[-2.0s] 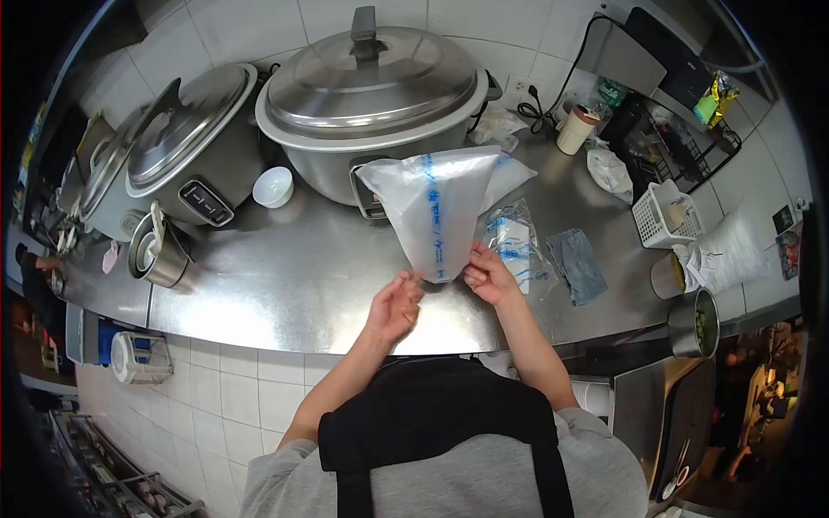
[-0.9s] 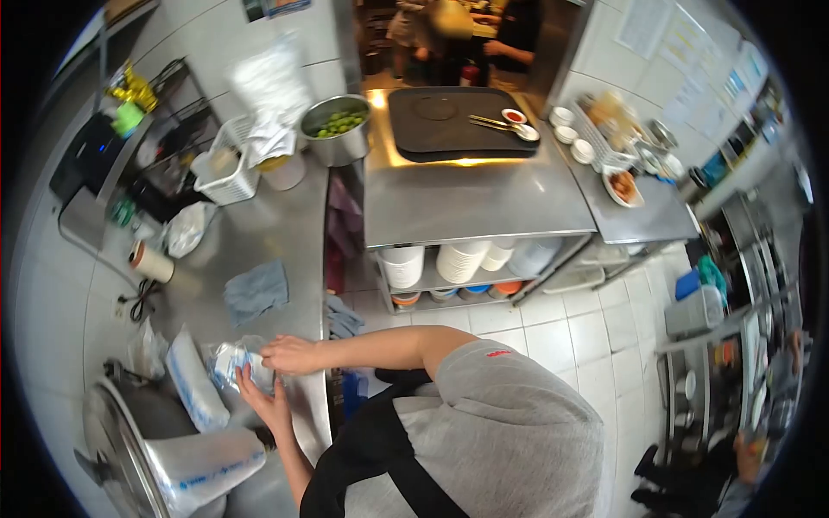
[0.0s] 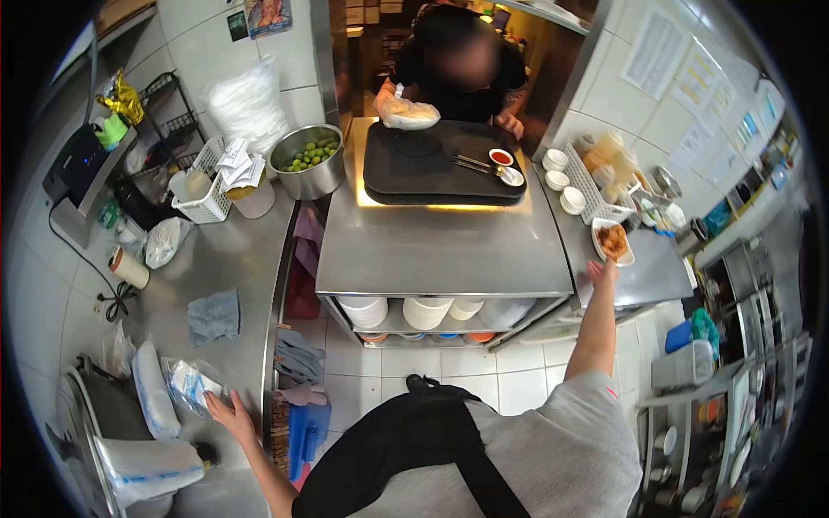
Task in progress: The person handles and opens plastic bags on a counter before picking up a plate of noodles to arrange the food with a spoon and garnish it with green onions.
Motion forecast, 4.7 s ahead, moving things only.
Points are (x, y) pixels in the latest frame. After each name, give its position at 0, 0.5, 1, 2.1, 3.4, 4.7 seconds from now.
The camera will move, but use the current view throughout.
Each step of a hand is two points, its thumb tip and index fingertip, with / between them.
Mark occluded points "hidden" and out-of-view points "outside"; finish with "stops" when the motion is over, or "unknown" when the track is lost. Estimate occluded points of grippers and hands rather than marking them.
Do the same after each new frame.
white dish of fried food: (613, 242) (606, 243) (547, 219) (402, 166) stops
clear plastic bag with blue print: hidden hidden hidden hidden (186, 397) (220, 461)
clear packet of folded plastic bags: (194, 386) (190, 383) (191, 382) (190, 390) (185, 382) (179, 395)
left hand: (231, 390)/(208, 388) (236, 382)/(211, 385) (237, 382)/(211, 384) (220, 399)/(200, 394) (206, 397)/(202, 396) (206, 470)/(197, 464)
right hand: (608, 250)/(604, 257) (614, 264)/(608, 266) (573, 236)/(564, 236) (353, 228)/(357, 234) (180, 358)/(183, 356) (208, 405)/(200, 397)

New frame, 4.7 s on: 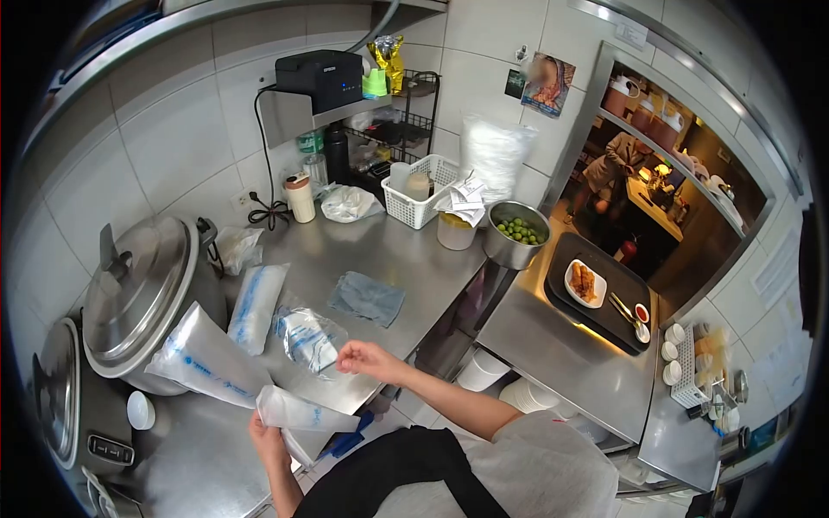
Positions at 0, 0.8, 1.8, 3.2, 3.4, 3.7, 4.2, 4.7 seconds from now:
clear plastic bag with blue print: (302, 412) (296, 404) outside (229, 476) (207, 459) (229, 450) (256, 470) (221, 383)
left hand: (279, 410)/(274, 398) (263, 405)/(267, 401) outside (170, 481)/(166, 481) (232, 454)/(222, 442) (241, 444)/(236, 438) (239, 434)/(232, 428) (150, 348)/(157, 353)
right hand: (342, 366)/(333, 354) (337, 351)/(343, 353) outside (254, 414)/(257, 401) (255, 430)/(254, 415) (249, 402)/(252, 394) (272, 420)/(269, 410) (203, 288)/(206, 296)

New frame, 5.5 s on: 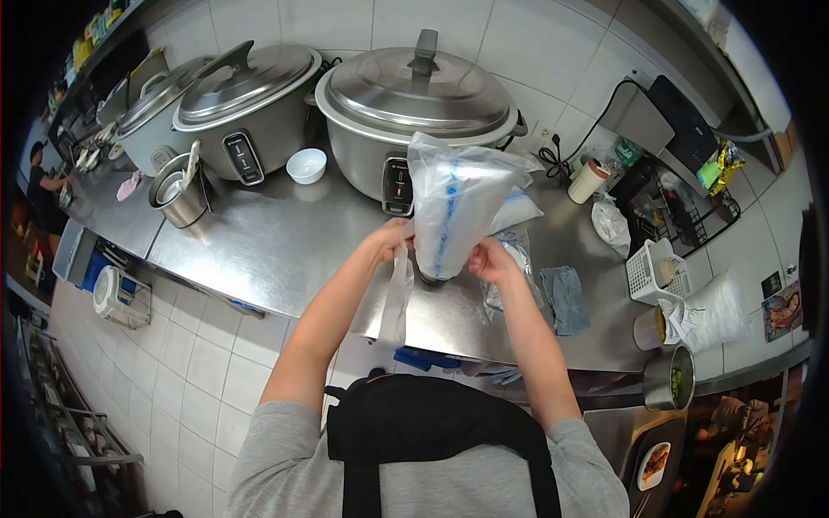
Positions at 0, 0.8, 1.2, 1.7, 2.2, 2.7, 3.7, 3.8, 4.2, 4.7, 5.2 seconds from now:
clear plastic bag with blue print: (456, 205) (451, 222) (455, 217) (455, 217) (455, 217) (455, 217) (455, 217) (455, 217) hidden hidden hidden
clear plastic bag with blue print: (396, 298) (418, 330) (430, 323) (435, 346) (438, 346) (428, 346) (465, 331) (464, 321) (458, 252) (463, 213) (452, 211)
left hand: (420, 226)/(424, 227) (421, 278)/(416, 273) (420, 280)/(411, 269) (446, 308)/(441, 303) (446, 303)/(438, 301) (427, 302)/(421, 295) (443, 307)/(431, 309) (435, 289)/(426, 294) (439, 146)/(442, 154) (422, 212)/(418, 214) (430, 213)/(434, 221)
right hand: (470, 234)/(471, 239) (462, 280)/(464, 274) (452, 291)/(443, 298) (468, 315)/(473, 315) (569, 307)/(574, 307) (450, 305)/(451, 301) (515, 294)/(511, 299) (512, 287)/(509, 294) (541, 178)/(537, 181) (488, 229)/(483, 231) (470, 224)/(469, 229)

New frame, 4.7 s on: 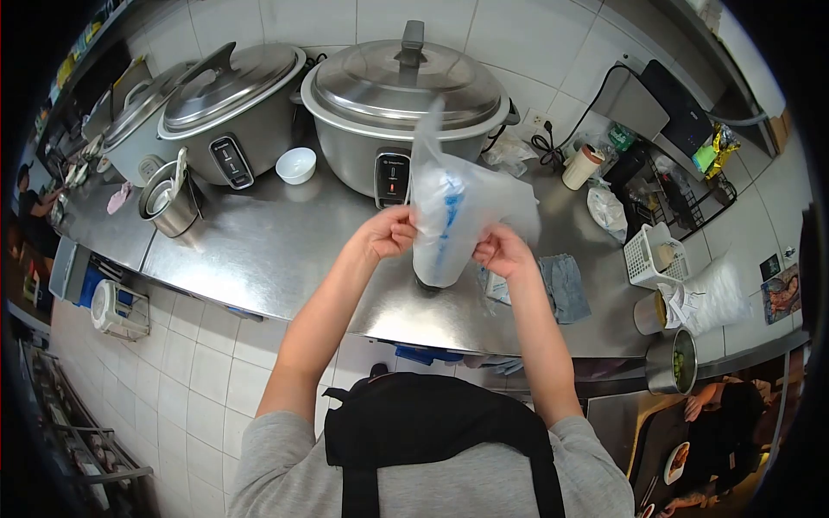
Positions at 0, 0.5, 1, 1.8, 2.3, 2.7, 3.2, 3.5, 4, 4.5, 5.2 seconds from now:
clear plastic bag with blue print: (460, 207) (448, 205) (448, 213) stops
clear plastic bag with blue print: hidden hidden hidden hidden hidden hidden (595, 357) (537, 397) (404, 381) (300, 492) (303, 506)
clear packet of folded plastic bags: (499, 285) (499, 285) (499, 285) (499, 285) (541, 270) (547, 274) (521, 264) (511, 268) stops
left hand: (417, 208)/(413, 210) (424, 208)/(429, 216) (407, 255)/(407, 254) (397, 307)/(399, 302) (465, 323)/(465, 319) (509, 313)/(525, 285) (514, 300)/(522, 291) (568, 371)/(595, 318) (383, 334)/(385, 337) (257, 511)/(263, 503) (273, 501)/(223, 492)
right hand: (485, 222)/(480, 224) (466, 217)/(465, 222) (477, 259)/(475, 256) (571, 283)/(570, 283) (507, 301)/(510, 297) (513, 297)/(516, 296) (630, 378)/(626, 380) (575, 358)/(571, 358) (436, 343)/(429, 315) (269, 449)/(261, 446) (261, 468)/(263, 464)

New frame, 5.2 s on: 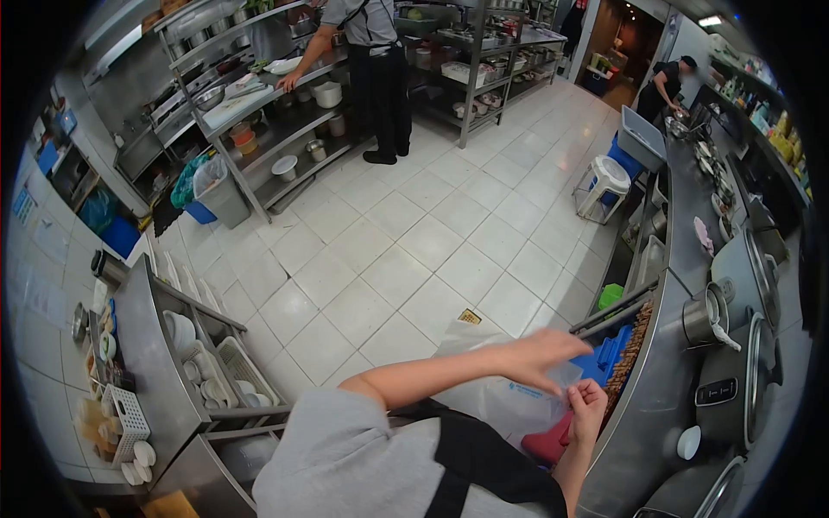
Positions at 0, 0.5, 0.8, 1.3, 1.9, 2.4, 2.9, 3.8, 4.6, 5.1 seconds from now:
clear plastic bag with blue print: (505, 386) (500, 300) (504, 257) (598, 335) (632, 502) outside outside outside outside outside
left hand: (556, 387)/(587, 344) (568, 313)/(558, 302) (561, 253)/(555, 253) (621, 350)/(638, 357) (634, 510)/(638, 503) outside outside outside outside outside
right hand: (572, 383)/(574, 387) (572, 326)/(570, 335) (560, 278)/(561, 277) (616, 365)/(618, 378) outside unknown

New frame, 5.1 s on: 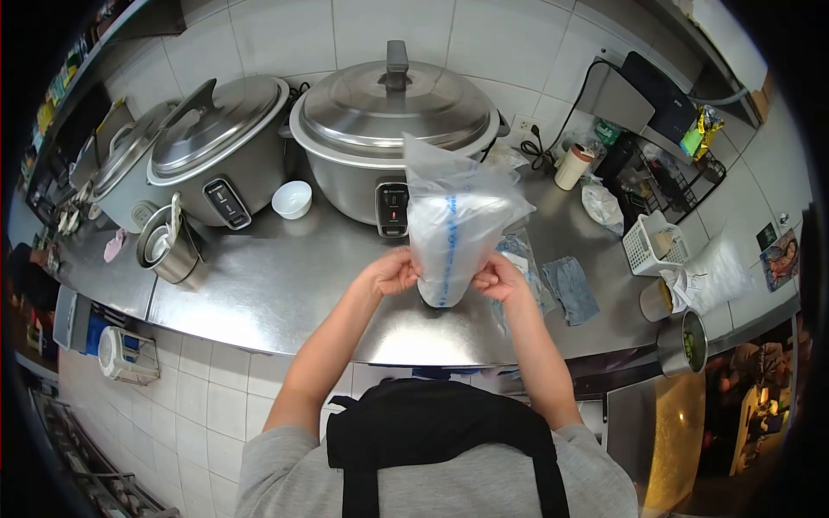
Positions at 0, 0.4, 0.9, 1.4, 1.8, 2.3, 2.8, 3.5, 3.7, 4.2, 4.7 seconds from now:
clear plastic bag with blue print: (456, 220) (454, 224) (450, 236) (449, 238) (441, 226) stops
clear plastic bag with blue print: hidden hidden hidden hidden hidden hidden (430, 340) (367, 305) (364, 299) (399, 300) (445, 324)
left hand: (419, 245)/(428, 249) (424, 241)/(426, 244) (418, 287)/(413, 283) (431, 269)/(407, 240) (442, 253)/(427, 231) (464, 328)/(467, 320) (429, 320)/(433, 313) (365, 308)/(351, 279) (389, 308)/(377, 278) (400, 295)/(387, 253) (419, 288)/(410, 281)
right hand: (478, 248)/(476, 251) (468, 236)/(466, 242) (475, 280)/(468, 271) (467, 280)/(476, 256) (460, 286)/(472, 263) (521, 312)/(523, 306) (456, 332)/(461, 312) (392, 321)/(403, 323) (389, 317)/(400, 319) (417, 320)/(418, 309) (490, 320)/(485, 313)

